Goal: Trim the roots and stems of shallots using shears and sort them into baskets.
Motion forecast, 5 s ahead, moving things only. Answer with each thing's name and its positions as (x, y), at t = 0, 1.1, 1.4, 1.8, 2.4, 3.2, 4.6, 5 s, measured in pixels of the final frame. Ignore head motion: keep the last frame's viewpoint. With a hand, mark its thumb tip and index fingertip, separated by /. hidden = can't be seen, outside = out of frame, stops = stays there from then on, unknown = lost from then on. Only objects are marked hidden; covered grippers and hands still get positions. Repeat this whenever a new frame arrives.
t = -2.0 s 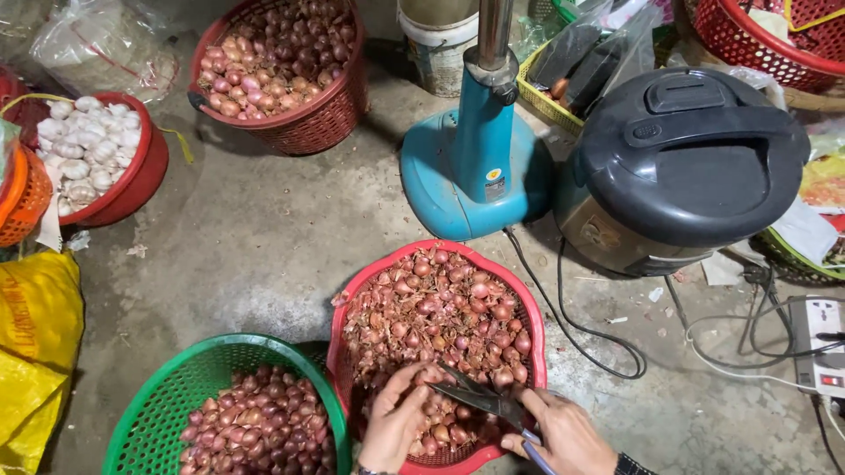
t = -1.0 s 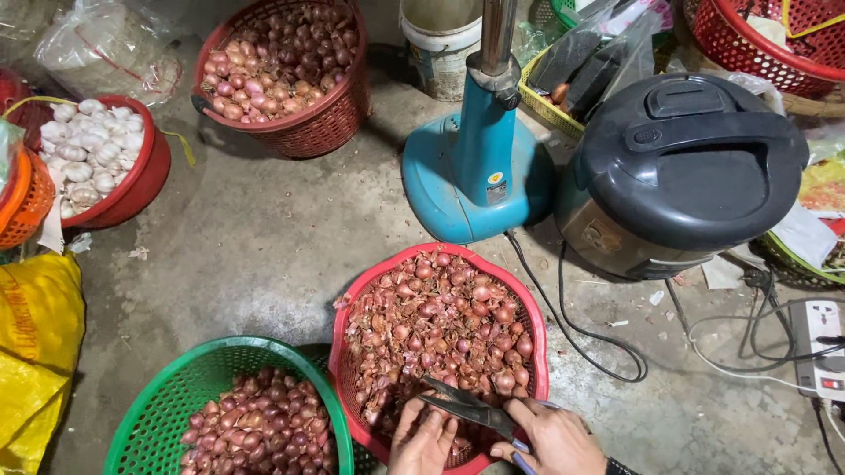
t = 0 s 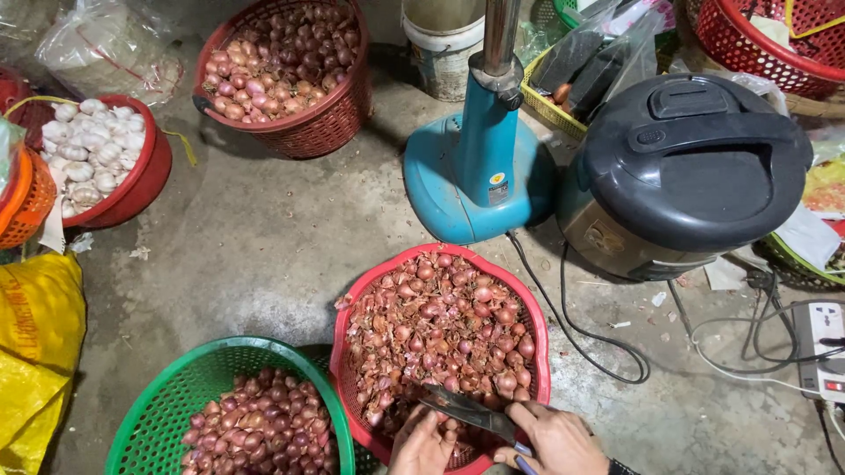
shears with purple handles: (496, 422) (526, 407) (526, 406) (528, 407) (536, 407) (526, 407) (506, 421) (508, 423)
left hand: (433, 416)/(438, 405) (334, 417)/(331, 410) (284, 430)/(282, 423) (281, 385)/(276, 395) (284, 417)/(272, 401) (396, 336)/(402, 333) (438, 403)/(435, 385) (434, 410)/(433, 378)
right hand: (495, 455)/(511, 418) (516, 434)/(538, 415) (515, 433)/(546, 418) (517, 434)/(545, 419) (526, 436)/(545, 417) (516, 434)/(523, 403) (504, 454)/(513, 410) (503, 455)/(528, 433)

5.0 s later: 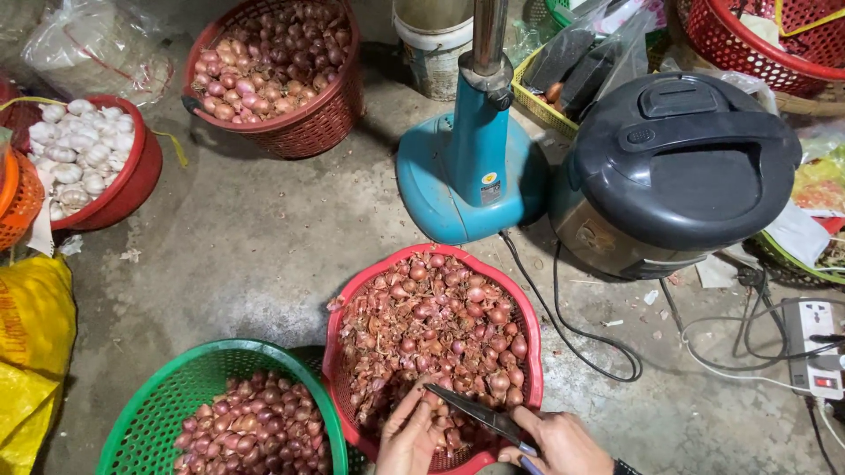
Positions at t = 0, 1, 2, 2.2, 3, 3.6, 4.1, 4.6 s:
shears with purple handles: (502, 424) (490, 434) (509, 408) (526, 412) (494, 427) (511, 415) (493, 429) (494, 426)
reddish shallot: (430, 401) (427, 433) hidden hidden hidden hidden hidden hidden
reddish shallot: hidden hidden hidden (415, 350) (430, 416) (429, 413) (428, 411) (434, 416)
left hand: (428, 412)/(427, 379) (441, 437)/(444, 425) (412, 350)/(405, 346) (420, 357)/(416, 341) (442, 423)/(442, 406) (403, 404)/(414, 377) (427, 425)/(426, 397) (434, 431)/(431, 402)
right hand: (498, 456)/(522, 434) (489, 463)/(510, 431) (501, 434)/(524, 411) (513, 438)/(537, 417) (488, 456)/(511, 425) (500, 443)/(525, 423) (491, 460)/(507, 420) (492, 459)/(513, 426)

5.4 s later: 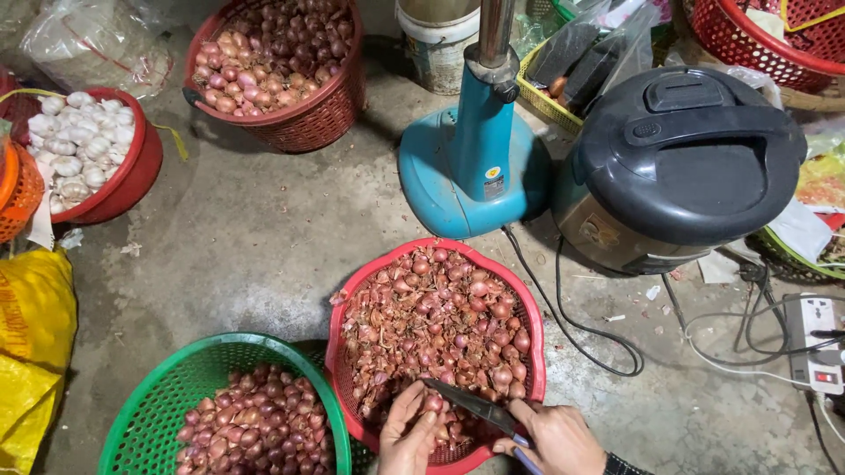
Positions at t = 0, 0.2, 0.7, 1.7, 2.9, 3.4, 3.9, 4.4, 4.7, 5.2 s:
shears with purple handles: (496, 416) (498, 416) (495, 418) (498, 423) (512, 408) (514, 414) (490, 422) (489, 425) (504, 414) (493, 426)
reddish shallot: hidden hidden hidden hidden hidden (396, 381) (429, 413) (430, 420) (423, 410) (424, 407)
left hand: (432, 417)/(421, 385) (429, 418)/(422, 392) (431, 413)/(409, 383) (414, 408)/(426, 395) (321, 422)/(324, 402) (400, 390)/(403, 370) (437, 414)/(436, 401) (451, 427)/(445, 407) (420, 417)/(427, 395) (422, 419)/(421, 396)
right hand: (493, 448)/(516, 418) (492, 449)/(511, 405) (490, 449)/(516, 420) (498, 458)/(511, 414) (502, 438)/(517, 404) (505, 445)/(517, 409) (487, 455)/(498, 406) (487, 456)/(507, 416) (495, 443)/(519, 419) (487, 460)/(507, 418)

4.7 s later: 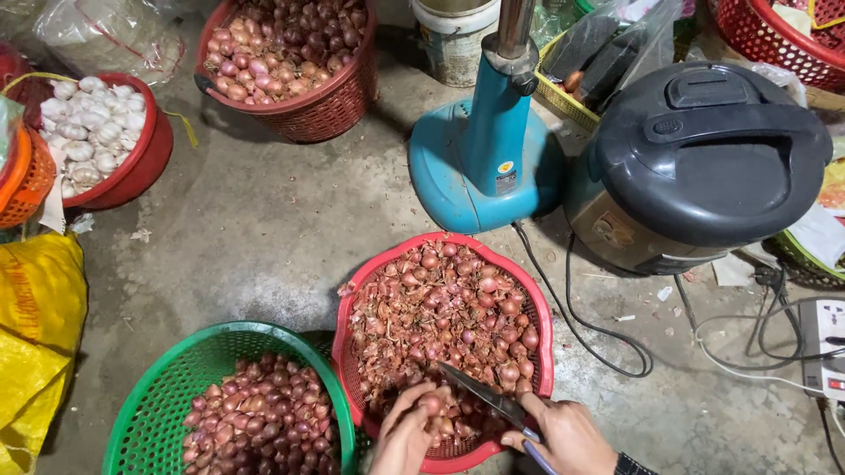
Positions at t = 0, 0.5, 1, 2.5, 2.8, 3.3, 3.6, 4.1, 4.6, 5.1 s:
shears with purple handles: (511, 410) (499, 422) (495, 418) (498, 422) (500, 418) (506, 417) (497, 424) (502, 420) (521, 414) (522, 415)
reddish shallot: (429, 404) (431, 401) (434, 405) (434, 406) (436, 408) (433, 405) (434, 410) (432, 406) (406, 413) hidden
left hand: (426, 411)/(434, 389) (428, 413)/(428, 390) (438, 422)/(434, 397) (438, 422)/(434, 401) (434, 418)/(431, 394) (420, 407)/(432, 405) (423, 409)/(440, 401) (425, 408)/(437, 396) (407, 418)/(418, 410) (397, 397)/(418, 381)
right hand: (501, 439)/(526, 415) (493, 456)/(514, 414) (488, 453)/(508, 409) (495, 456)/(513, 413) (496, 447)/(520, 421) (500, 447)/(519, 419) (493, 459)/(509, 415) (499, 457)/(516, 415) (512, 439)/(534, 418) (509, 443)/(535, 424)

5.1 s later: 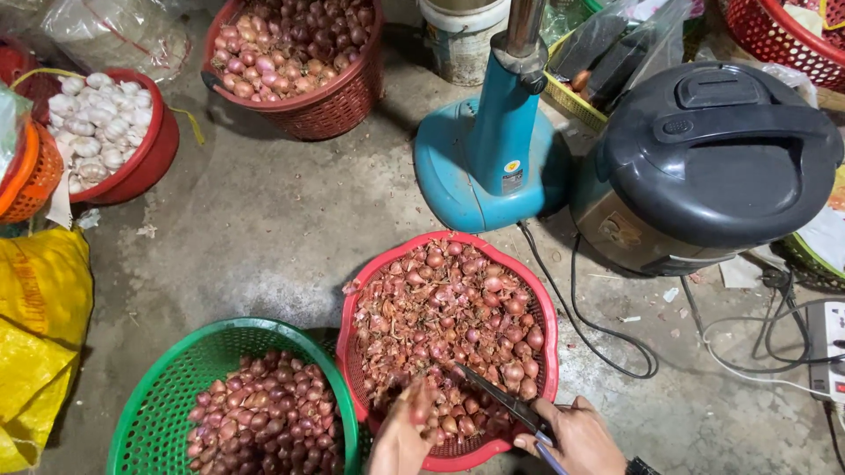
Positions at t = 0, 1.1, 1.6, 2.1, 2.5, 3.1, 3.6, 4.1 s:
shears with purple handles: (526, 416) (529, 414) (527, 414) (503, 411) (499, 417) (505, 418) (502, 416) (510, 415)
reddish shallot: hidden hidden (427, 374) (446, 402) (445, 408) (439, 399) stops
left hand: (401, 395)/(421, 379) (340, 398)/(338, 392) (429, 383)/(428, 364) (452, 411)/(447, 398) (454, 420)/(445, 400) (447, 412)/(434, 398) (439, 408)/(433, 393) (444, 411)/(439, 388)
right hand: (513, 443)/(539, 424) (519, 440)/(546, 426) (519, 444)/(544, 429) (494, 445)/(517, 402) (491, 447)/(512, 406) (500, 452)/(519, 409) (495, 448)/(518, 410) (502, 444)/(530, 419)

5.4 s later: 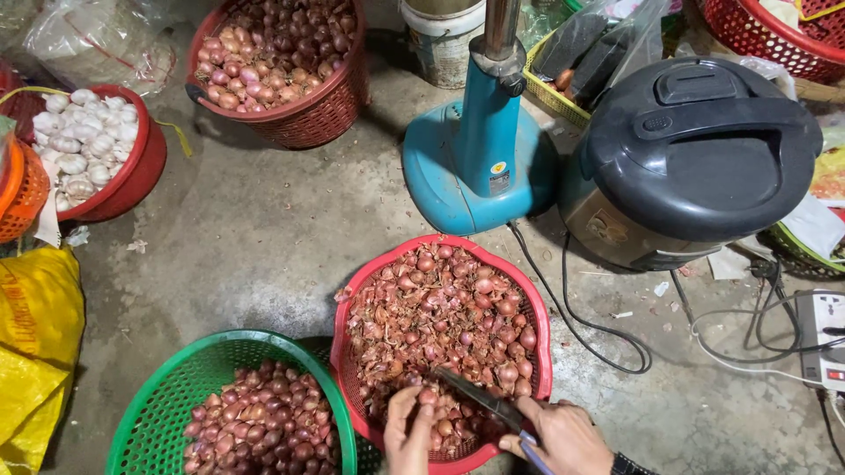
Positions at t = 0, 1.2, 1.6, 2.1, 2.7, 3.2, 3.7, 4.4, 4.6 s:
reddish shallot: (428, 396) (436, 408) (452, 421) hidden hidden hidden hidden hidden hidden
reddish shallot: hidden hidden hidden hidden (403, 373) (438, 394) stops
left hand: (432, 409)/(424, 390) (441, 408)/(447, 400) (464, 428)/(464, 415) (354, 408)/(368, 382) (405, 380)/(405, 363) (421, 400)/(435, 384) (424, 408)/(428, 387) (427, 411)/(428, 383) (432, 411)/(423, 381)
right hand: (499, 442)/(526, 423) (504, 460)/(518, 418) (495, 448)/(520, 424) (509, 434)/(526, 402) (515, 441)/(534, 417) (498, 449)/(513, 403) (501, 450)/(520, 411) (499, 452)/(515, 412) (497, 451)/(524, 421)

